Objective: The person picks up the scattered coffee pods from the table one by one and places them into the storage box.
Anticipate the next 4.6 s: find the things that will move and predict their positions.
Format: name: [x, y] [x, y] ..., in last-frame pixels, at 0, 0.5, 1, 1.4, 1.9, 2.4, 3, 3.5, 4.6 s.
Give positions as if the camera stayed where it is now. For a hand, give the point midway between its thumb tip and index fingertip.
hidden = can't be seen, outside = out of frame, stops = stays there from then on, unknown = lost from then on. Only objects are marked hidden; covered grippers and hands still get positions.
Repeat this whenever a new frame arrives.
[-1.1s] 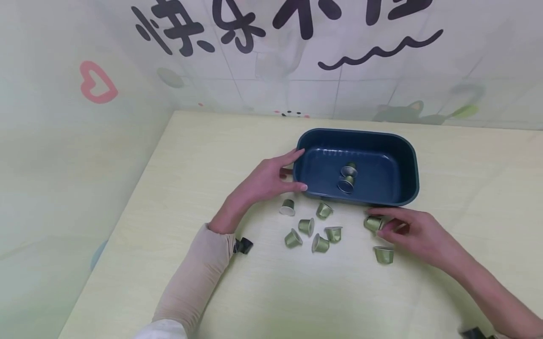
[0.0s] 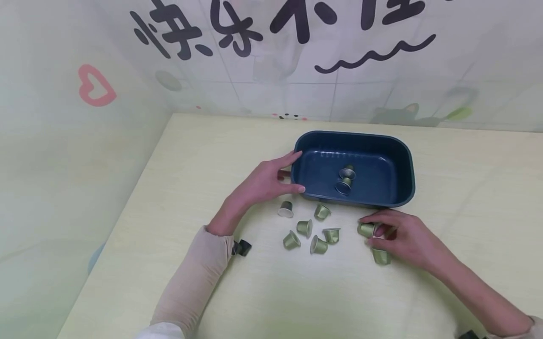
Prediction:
green coffee pod: [367, 230] [368, 228] [373, 227] [375, 227] [378, 223] [379, 217] [380, 210] [382, 201] [386, 183]
right hand: [356, 234] [361, 231] [365, 230] [366, 230] [368, 227] [369, 220] [371, 213] [371, 205] [374, 186]

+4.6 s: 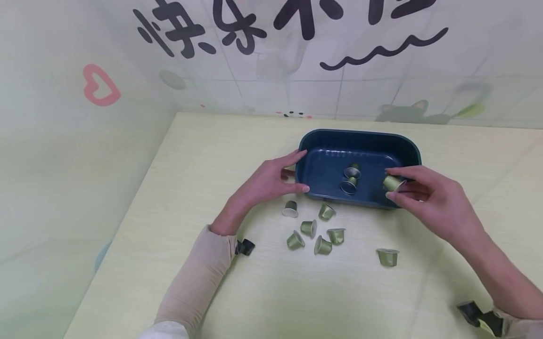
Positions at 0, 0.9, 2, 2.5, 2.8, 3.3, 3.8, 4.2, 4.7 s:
green coffee pod: [393, 184] [392, 175] [379, 173] [372, 173] [370, 174] [367, 173] stops
right hand: [380, 186] [379, 177] [365, 176] [361, 176] [358, 176] stops

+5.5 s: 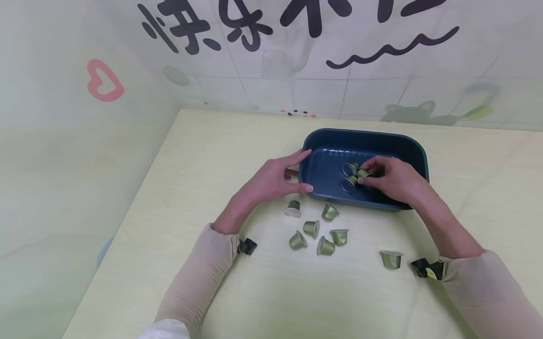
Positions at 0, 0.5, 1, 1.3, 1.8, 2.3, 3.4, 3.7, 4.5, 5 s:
right hand: [352, 176] [352, 176] [354, 170] [356, 165] [369, 160] [377, 168] [383, 198] [384, 209] [384, 238] [382, 249]

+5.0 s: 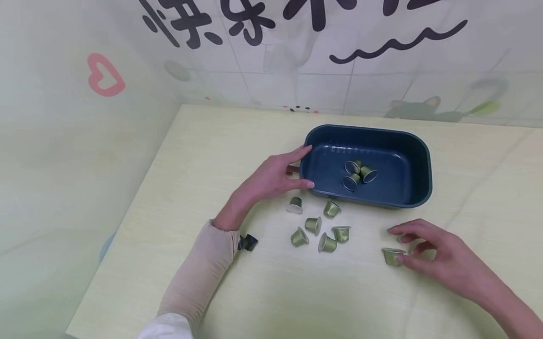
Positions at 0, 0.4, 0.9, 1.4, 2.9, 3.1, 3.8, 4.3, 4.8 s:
green coffee pod: [393, 256] [393, 256] [392, 256] [391, 257] [408, 230] [408, 227] [405, 214] [403, 202] [398, 190]
right hand: [384, 246] [383, 250] [381, 254] [377, 257] [390, 231] [389, 229] [388, 216] [385, 202] [383, 190]

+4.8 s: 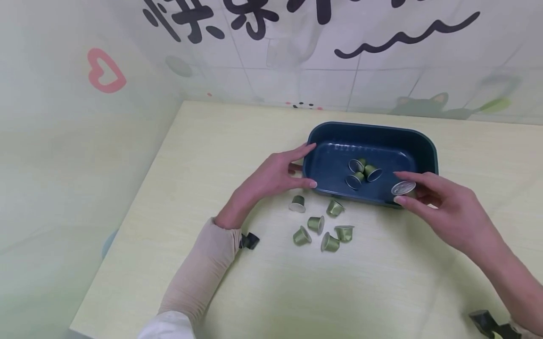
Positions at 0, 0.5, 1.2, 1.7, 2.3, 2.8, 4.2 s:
green coffee pod: [404, 189] [400, 180] [391, 178] [386, 178] [380, 176] [376, 178] [369, 176]
right hand: [389, 189] [386, 178] [379, 178] [373, 176] [367, 177] [363, 180] [352, 175]

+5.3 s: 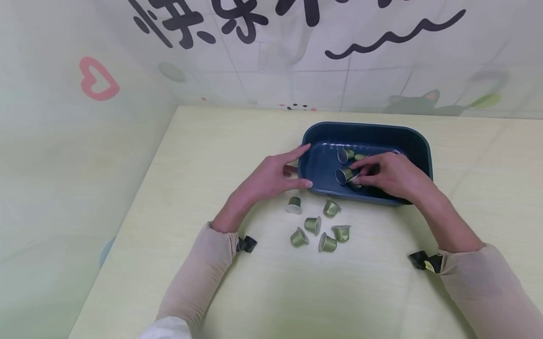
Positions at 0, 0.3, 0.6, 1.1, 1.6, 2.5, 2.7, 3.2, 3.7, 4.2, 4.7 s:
right hand: [345, 176] [345, 176] [345, 176] [349, 173] [352, 177] [353, 192] [353, 197] [353, 209] [348, 219] [342, 226] [337, 231]

